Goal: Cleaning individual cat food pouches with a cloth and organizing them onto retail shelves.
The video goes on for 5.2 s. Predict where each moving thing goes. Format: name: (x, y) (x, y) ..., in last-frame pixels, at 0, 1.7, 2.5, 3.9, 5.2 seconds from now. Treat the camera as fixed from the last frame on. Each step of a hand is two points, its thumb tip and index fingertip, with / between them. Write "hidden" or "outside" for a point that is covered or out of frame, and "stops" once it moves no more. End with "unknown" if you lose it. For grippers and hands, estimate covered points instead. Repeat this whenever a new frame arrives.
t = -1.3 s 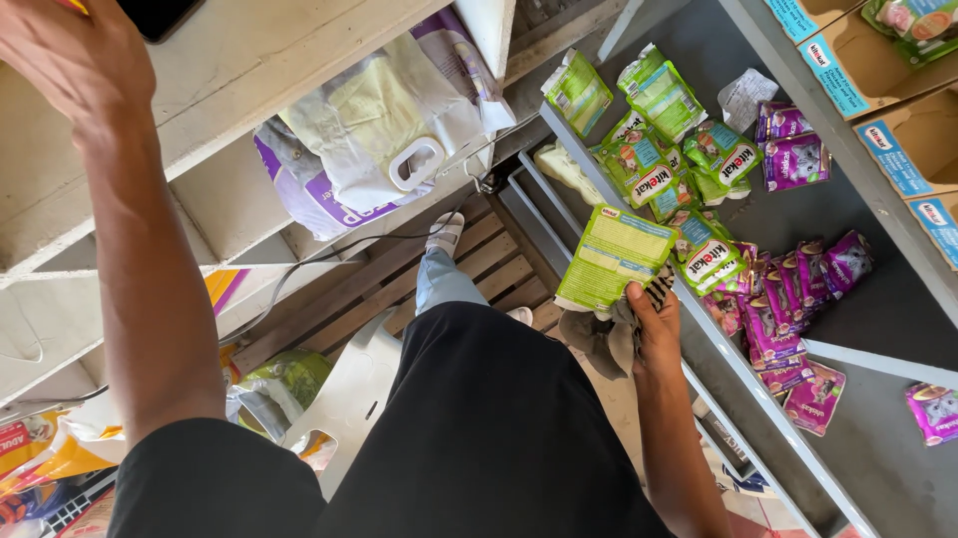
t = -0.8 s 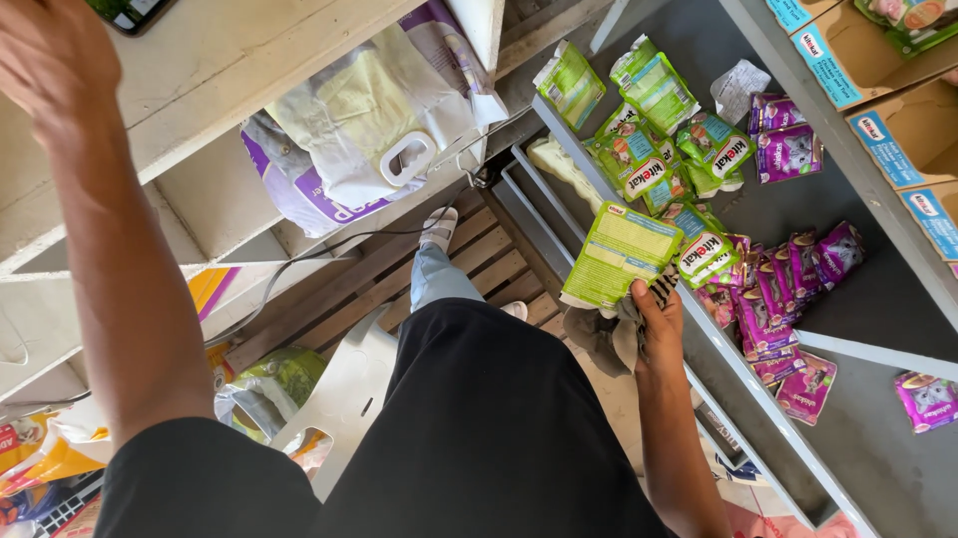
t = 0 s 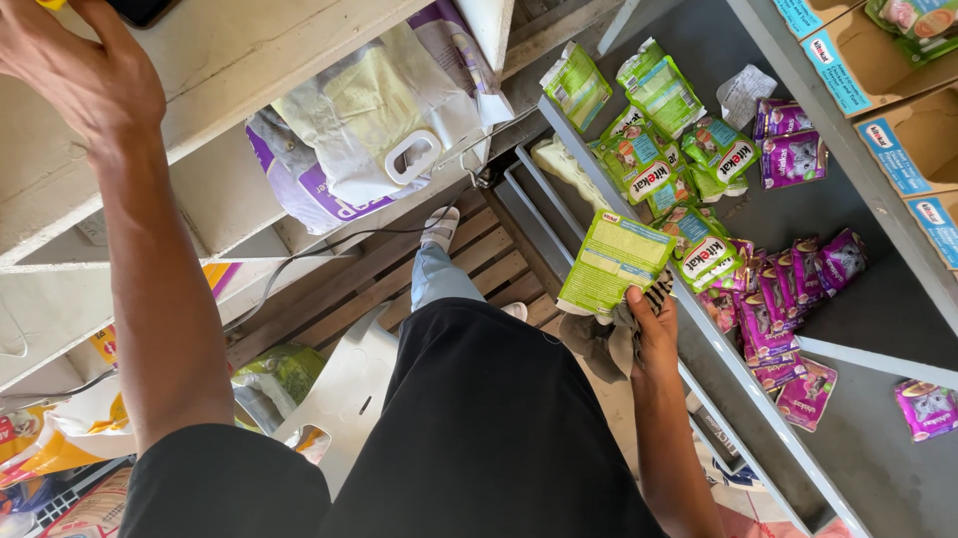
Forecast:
green Kitekat cat food pouch: (614, 265) (608, 263) (583, 273) (592, 287) (500, 180)
striped grey cleaning cloth: (611, 335) (608, 332) (587, 342) (628, 257) (425, 201)
left hand: (71, 9)/(70, 3) (91, 50)/outside (554, 263)/(584, 264) (554, 253)/(621, 251) (439, 171)/(501, 165)
right hand: (634, 290)/(628, 270) (628, 288)/(623, 269) (605, 297)/(597, 279) (619, 272)/(646, 224) (435, 238)/(457, 163)

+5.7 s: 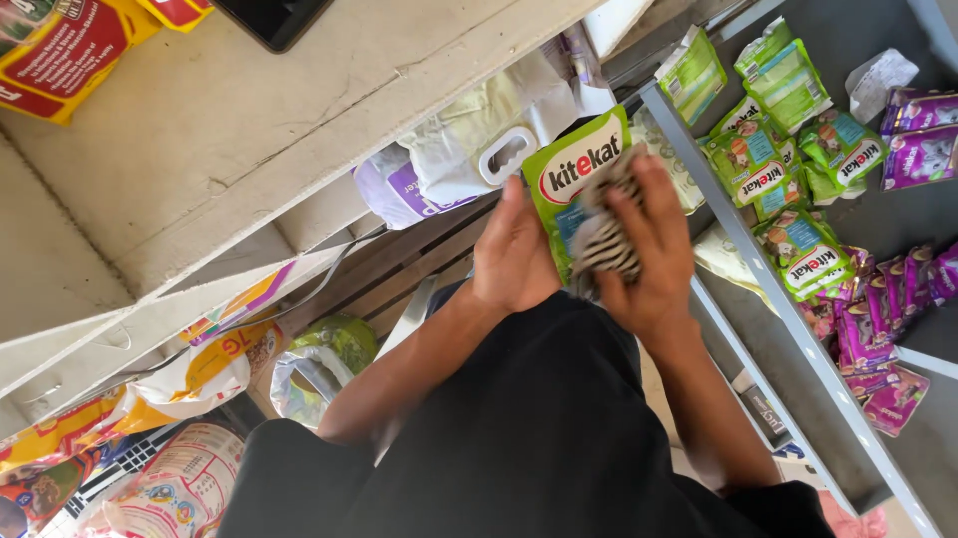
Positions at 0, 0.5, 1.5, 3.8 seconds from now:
green Kitekat cat food pouch: (581, 187) (757, 243) outside outside
striped grey cleaning cloth: (606, 236) (765, 312) outside outside
left hand: (502, 179)/(597, 154) (754, 246)/(775, 239) outside outside
right hand: (582, 255)/(597, 198) (766, 290)/(784, 254) outside outside

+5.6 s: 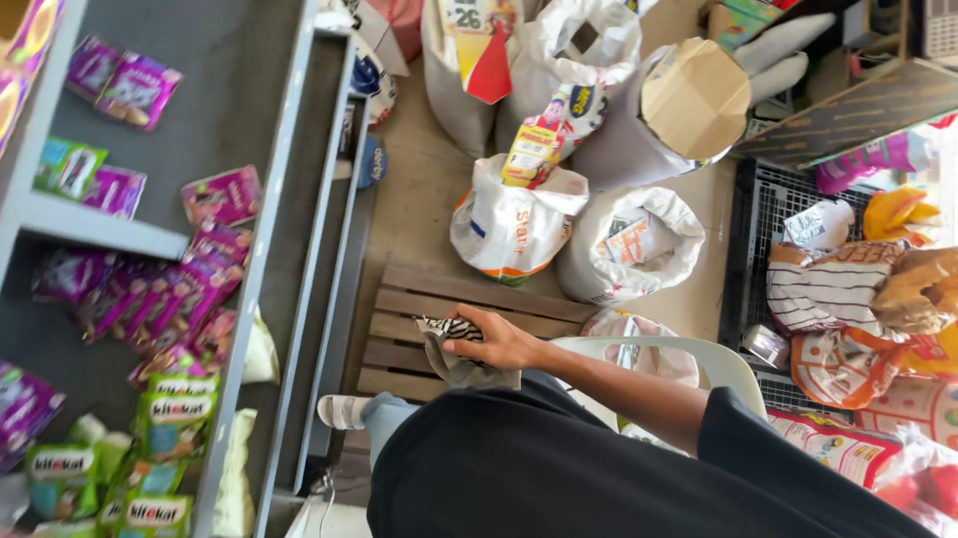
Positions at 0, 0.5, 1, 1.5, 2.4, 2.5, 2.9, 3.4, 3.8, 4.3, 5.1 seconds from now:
striped grey cleaning cloth: (457, 348) (503, 351) (459, 373) (415, 459) (373, 510) (309, 519) (322, 504) (321, 517) (340, 495) (328, 496) (324, 499)
green Kitekat cat food pouch: (174, 423) (174, 423) (174, 423) (173, 433) (316, 463) (336, 437) (336, 449) (344, 443) (331, 456) (311, 474) (301, 482)
right hand: (446, 353)/(447, 334) (507, 327)/(489, 322) (460, 351)/(443, 347) (410, 440)/(396, 427) (370, 520)/(391, 469) outside/(321, 517) outside/(312, 500) outside/(303, 512) outside/(322, 492) outside/(307, 503) outside/(305, 505)

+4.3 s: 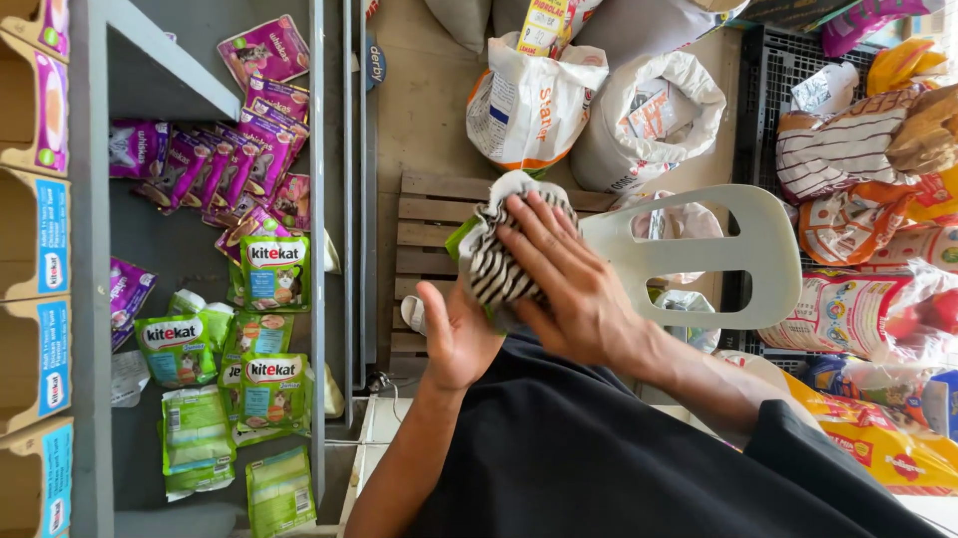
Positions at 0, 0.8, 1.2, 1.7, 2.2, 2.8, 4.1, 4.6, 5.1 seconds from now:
striped grey cleaning cloth: (504, 251) (506, 248) (528, 260) (598, 118) (656, 1) outside outside outside outside
green Kitekat cat food pouch: (476, 244) (475, 242) (519, 202) (553, 113) outside outside outside outside outside
left hand: (418, 284)/(495, 238) (413, 282)/(494, 233) (441, 252)/(521, 213) (487, 151)/(560, 125) (548, 40)/(622, 28) (581, 10)/(649, 8) outside outside outside
right hand: (517, 320)/(494, 250) (518, 317)/(496, 247) (546, 299)/(532, 222) (594, 186)/(601, 94) (642, 70)/outside (690, 5)/outside outside outside outside

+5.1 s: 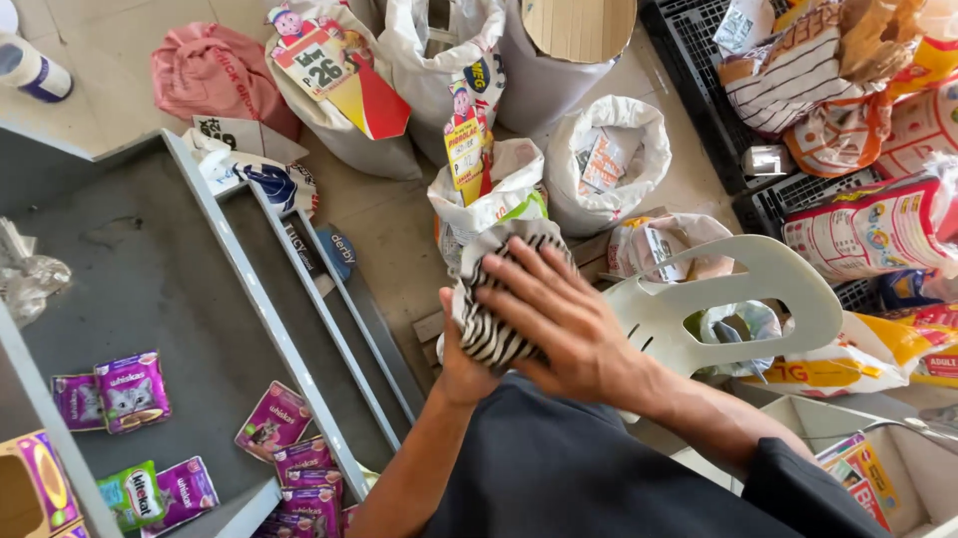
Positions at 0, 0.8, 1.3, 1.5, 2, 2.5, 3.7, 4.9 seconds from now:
striped grey cleaning cloth: (501, 296) (603, 136) (619, 57) (617, 83) (610, 99) (593, 113) (575, 183) outside
green Kitekat cat food pouch: (516, 232) (591, 88) (578, 83) (587, 51) (566, 58) (548, 86) (502, 149) outside
left hand: (439, 292)/(510, 257) (538, 158)/(586, 121) (554, 108)/(590, 70) (554, 99)/(593, 61) (544, 77)/(573, 35) (531, 118)/(558, 86) (476, 181)/(498, 124) outside/(524, 525)
right hand: (512, 350)/(492, 281) (619, 174)/(599, 108) (635, 116)/(614, 45) (635, 128)/(608, 68) (634, 130)/(602, 73) (618, 145)/(590, 92) (605, 197)/(563, 161) outside

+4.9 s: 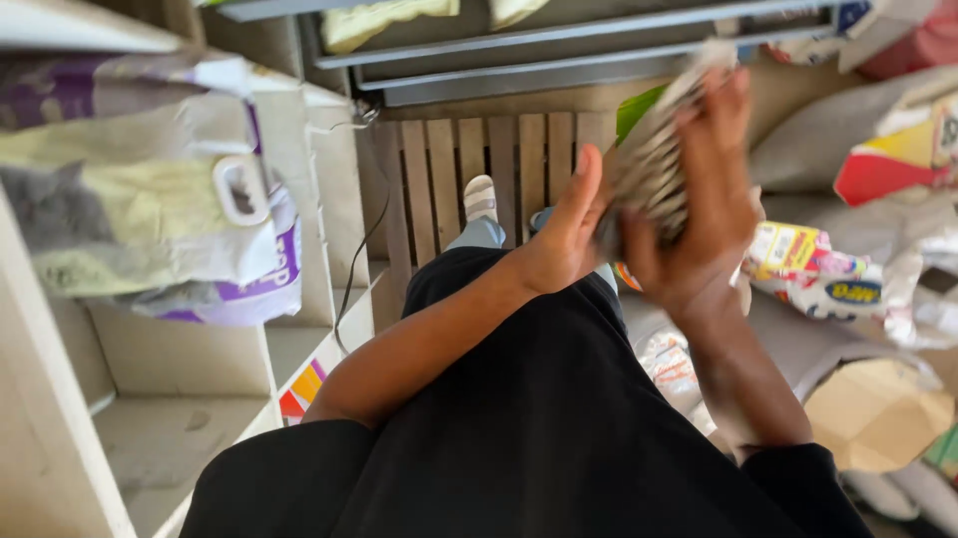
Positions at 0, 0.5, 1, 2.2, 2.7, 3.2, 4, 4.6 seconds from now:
striped grey cleaning cloth: (659, 157) (477, 134) (478, 96) (410, 74) (310, 108) (246, 150) (312, 112) outside
green Kitekat cat food pouch: (641, 123) (457, 114) (471, 7) (387, 73) (346, 100) (253, 102) (351, 53) outside
left hand: (576, 148)/(665, 136) (376, 131)/(480, 104) (394, 86)/(503, 32) (321, 150)/(401, 31) (299, 136)/(385, 62) (208, 161)/(306, 100) (291, 129)/(383, 79) (346, 20)/outside
right hand: (654, 184)/(693, 108) (472, 196)/(453, 126) (497, 135)/(451, 54) (427, 119)/(371, 54) (326, 135)/(262, 54) (274, 177)/(208, 100) (334, 156)/(283, 73) (467, 34)/outside

